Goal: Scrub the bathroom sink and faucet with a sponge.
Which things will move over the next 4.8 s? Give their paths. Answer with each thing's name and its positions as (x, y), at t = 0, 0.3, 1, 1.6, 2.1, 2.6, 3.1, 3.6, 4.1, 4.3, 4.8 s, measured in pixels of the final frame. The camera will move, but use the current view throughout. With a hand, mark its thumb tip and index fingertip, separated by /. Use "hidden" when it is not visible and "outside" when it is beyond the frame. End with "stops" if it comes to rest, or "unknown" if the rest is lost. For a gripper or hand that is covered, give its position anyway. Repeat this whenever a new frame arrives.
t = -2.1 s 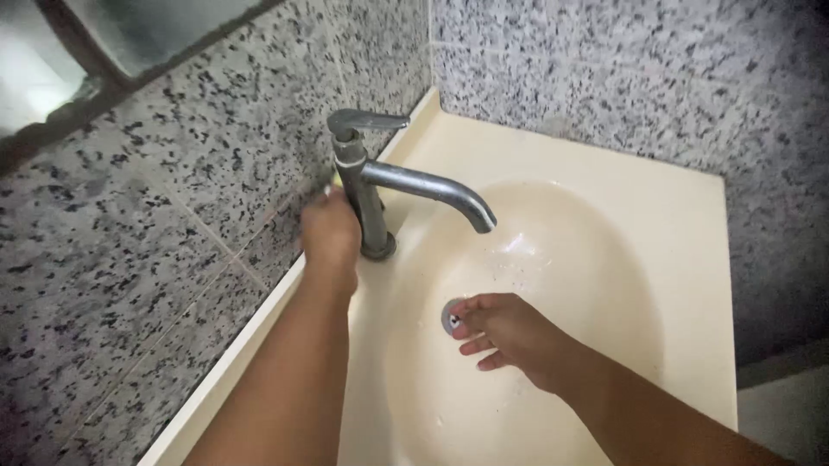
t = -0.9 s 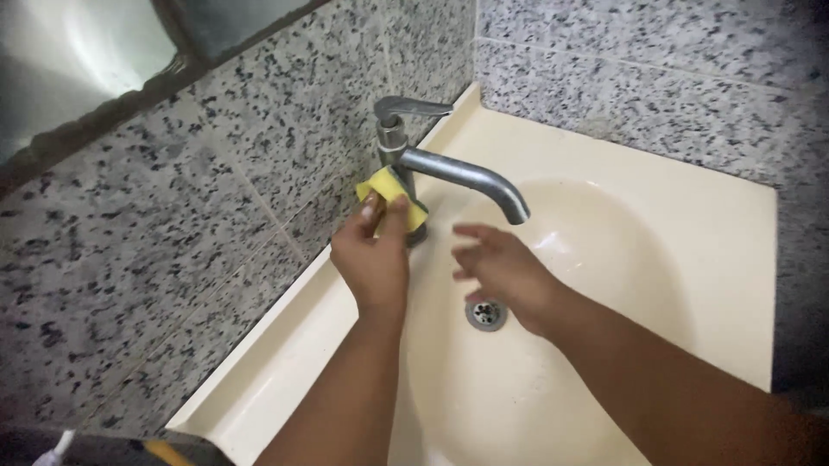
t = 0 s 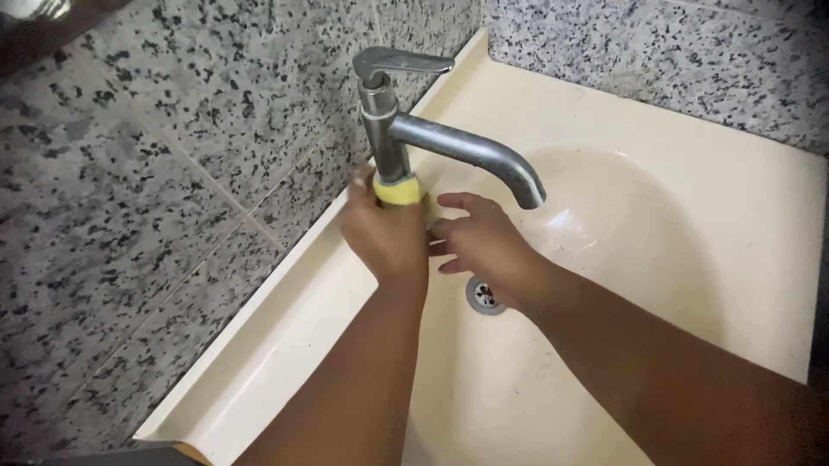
yellow and green sponge: (399, 193) (399, 162) (363, 99) (409, 94) (439, 220) outside (427, 71) (450, 62) (435, 135) (415, 127) (495, 168)
left hand: (412, 187)/(369, 162) (427, 161)/(358, 119) (376, 84)/(333, 43) (353, 46)/(397, 84) (385, 177)/(401, 180) (416, 96)/(399, 83) (401, 97)/(389, 73) (398, 96)/(387, 81) (389, 79)/(408, 76) (400, 82)/(415, 81) (406, 93)/(399, 82)
right hand: (433, 223)/(440, 204) (429, 219)/(437, 203) (454, 253)/(437, 239) (455, 255)/(440, 249) (423, 201)/(399, 210) outside (460, 133)/(408, 71) (483, 105)/(442, 48) (442, 152)/(441, 114) (423, 153)/(426, 109) (436, 157)/(474, 190)

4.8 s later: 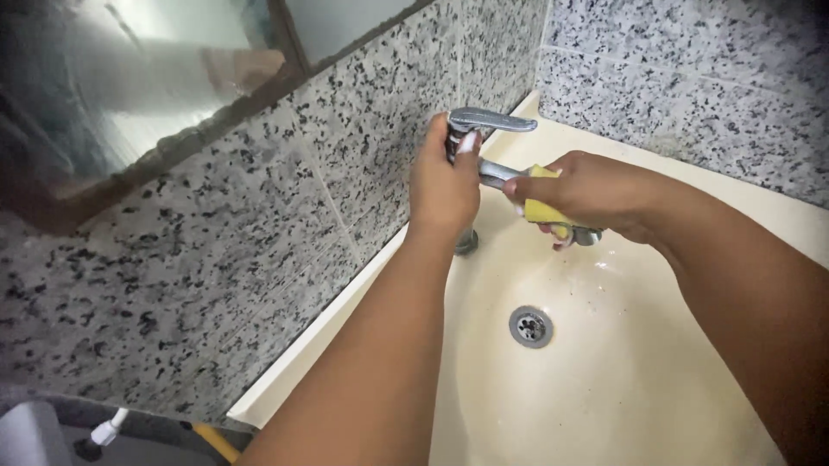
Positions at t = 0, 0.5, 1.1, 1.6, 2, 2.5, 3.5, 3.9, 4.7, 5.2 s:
yellow and green sponge: (548, 201) (495, 176) (575, 216) (521, 187) (579, 215) (562, 232) outside outside outside (718, 272)
left hand: (473, 137)/(467, 128) (476, 148)/(467, 130) (469, 137)/(453, 125) (480, 128)/(470, 122) (473, 135)/(464, 125) (468, 145)/(434, 115) outside outside (771, 345)/(710, 317) (717, 321)/(647, 312)
right hand: (499, 190)/(528, 219) (489, 188)/(499, 178) (586, 177)/(560, 190) (514, 146)/(523, 181) (575, 181)/(558, 198) (572, 211)/(545, 210) outside outside (825, 409)/outside (757, 318)/(731, 309)

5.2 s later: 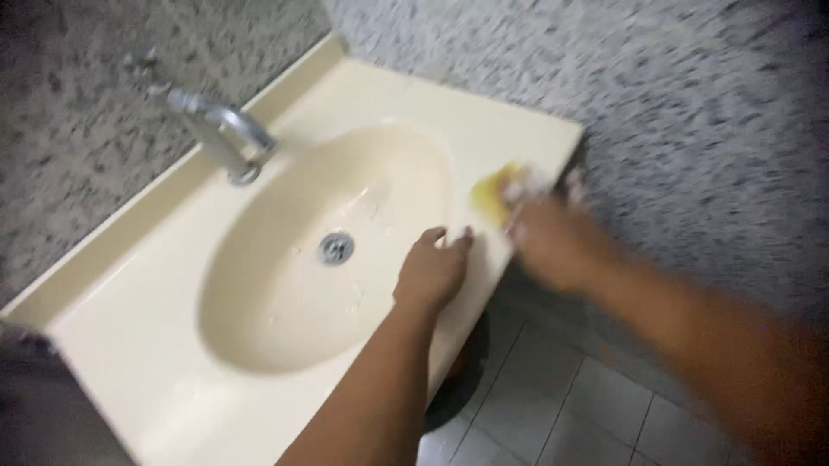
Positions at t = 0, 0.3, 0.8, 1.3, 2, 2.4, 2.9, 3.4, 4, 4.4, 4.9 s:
yellow and green sponge: (497, 193) (455, 237) (506, 182) (495, 163) (513, 148) (431, 108) (437, 117) (370, 104) (384, 86) (390, 120) outside
left hand: (469, 232)/(440, 231) (456, 235)/(463, 285) (490, 187)/(463, 204) (491, 170)/(452, 181) (537, 205)/(441, 177) (534, 186)/(455, 139) (460, 154)/(384, 117) (382, 137)/(371, 131) (380, 130)/(345, 113) (380, 138)/(353, 132) (274, 10)/outside
right hand: (518, 233)/(519, 230) (477, 303)/(468, 245) (532, 237)/(538, 227) (515, 202)/(503, 164) (526, 181)/(530, 161) (451, 120)/(435, 113) (449, 144)/(438, 111) (394, 117)/(388, 114) (393, 108)/(383, 107) (401, 125)/(389, 109) outside

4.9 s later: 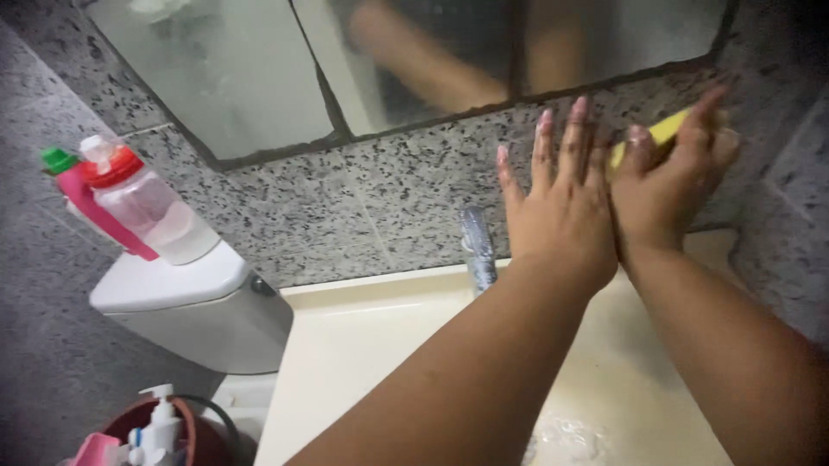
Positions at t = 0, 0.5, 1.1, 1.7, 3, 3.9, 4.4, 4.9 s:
yellow and green sponge: (655, 137) (645, 172) (620, 210) (596, 247) (541, 249) (456, 267) (527, 273) (531, 264)
left hand: (612, 218)/(598, 118) (571, 212)/(594, 123) (559, 208)/(572, 117) (595, 305)/(551, 245) (490, 347)/(472, 297) (444, 281)/(446, 259) (468, 286)/(473, 280) (482, 304)/(457, 274)
right hand: (637, 132)/(721, 95) (677, 152)/(713, 137) (682, 190)/(703, 169) (588, 276)/(581, 258) (531, 267)/(529, 249) (496, 266)/(495, 258) (568, 289)/(552, 274) (551, 282)/(546, 266)

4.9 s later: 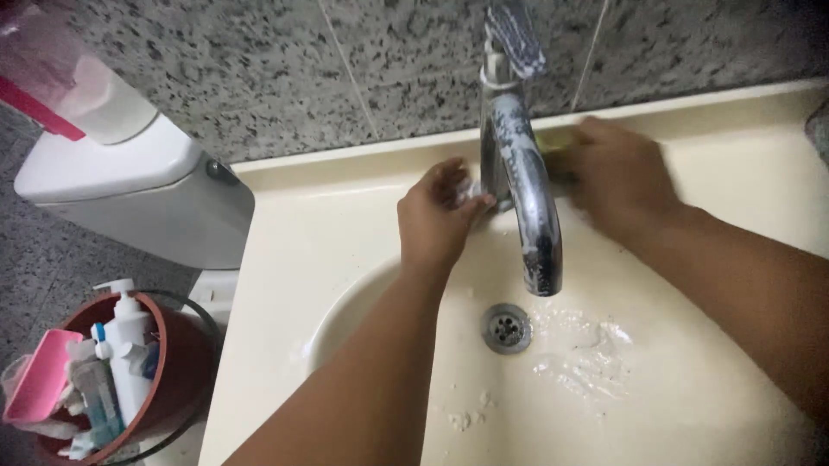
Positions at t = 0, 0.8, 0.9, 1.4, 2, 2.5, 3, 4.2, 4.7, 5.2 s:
yellow and green sponge: (557, 153) (475, 131) (565, 158) (555, 149) outside (764, 6) (781, 102) (802, 369) outside outside
left hand: (491, 200)/(462, 163) (485, 250)/(456, 169) (479, 259)/(455, 178) (482, 256)/(455, 176) (484, 263)/(453, 185) (488, 268)/(462, 199) (442, 282)/(423, 197) outside/(710, 367) outside outside
right hand: (578, 176)/(576, 155) (528, 143)/(532, 124) (590, 202)/(582, 149) (560, 213)/(574, 203) (624, 50)/outside (648, 47)/(665, 23) (759, 73)/(779, 59) (760, 424)/(766, 339) outside outside

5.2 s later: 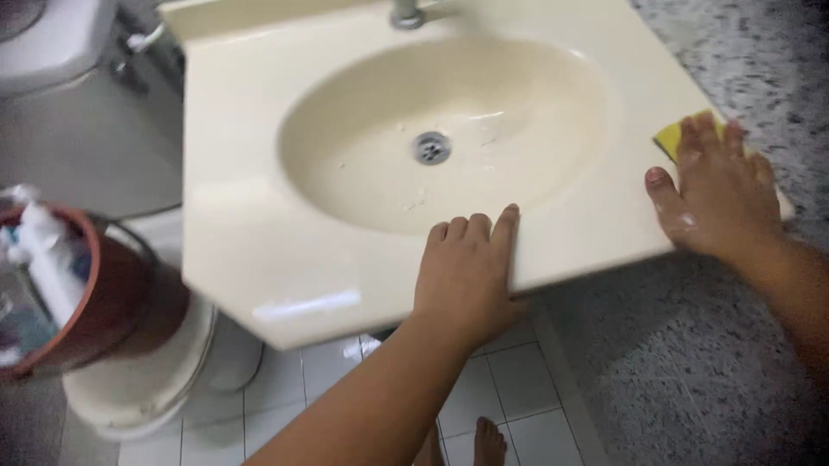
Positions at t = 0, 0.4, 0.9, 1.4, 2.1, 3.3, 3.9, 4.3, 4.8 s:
yellow and green sponge: (689, 140) (561, 198) (438, 229) (424, 222) (414, 218) (432, 224) (385, 202) (404, 121) (450, 191)
left hand: (523, 303)/(501, 210) (460, 317)/(436, 239) (439, 307)/(376, 213) (392, 328)/(320, 199) (327, 242)/(271, 154) (223, 168)/(195, 106) (258, 142)/(200, 82) (260, 138)/(197, 82) (265, 135)/(199, 80)
right hand: (636, 172)/(674, 132) (569, 241)/(574, 180) (446, 264)/(454, 217) (369, 203)/(405, 221) (530, 210)/(536, 207) (435, 225)/(449, 221) (377, 225)/(395, 183) (365, 169)/(388, 123) (466, 218)/(446, 192)

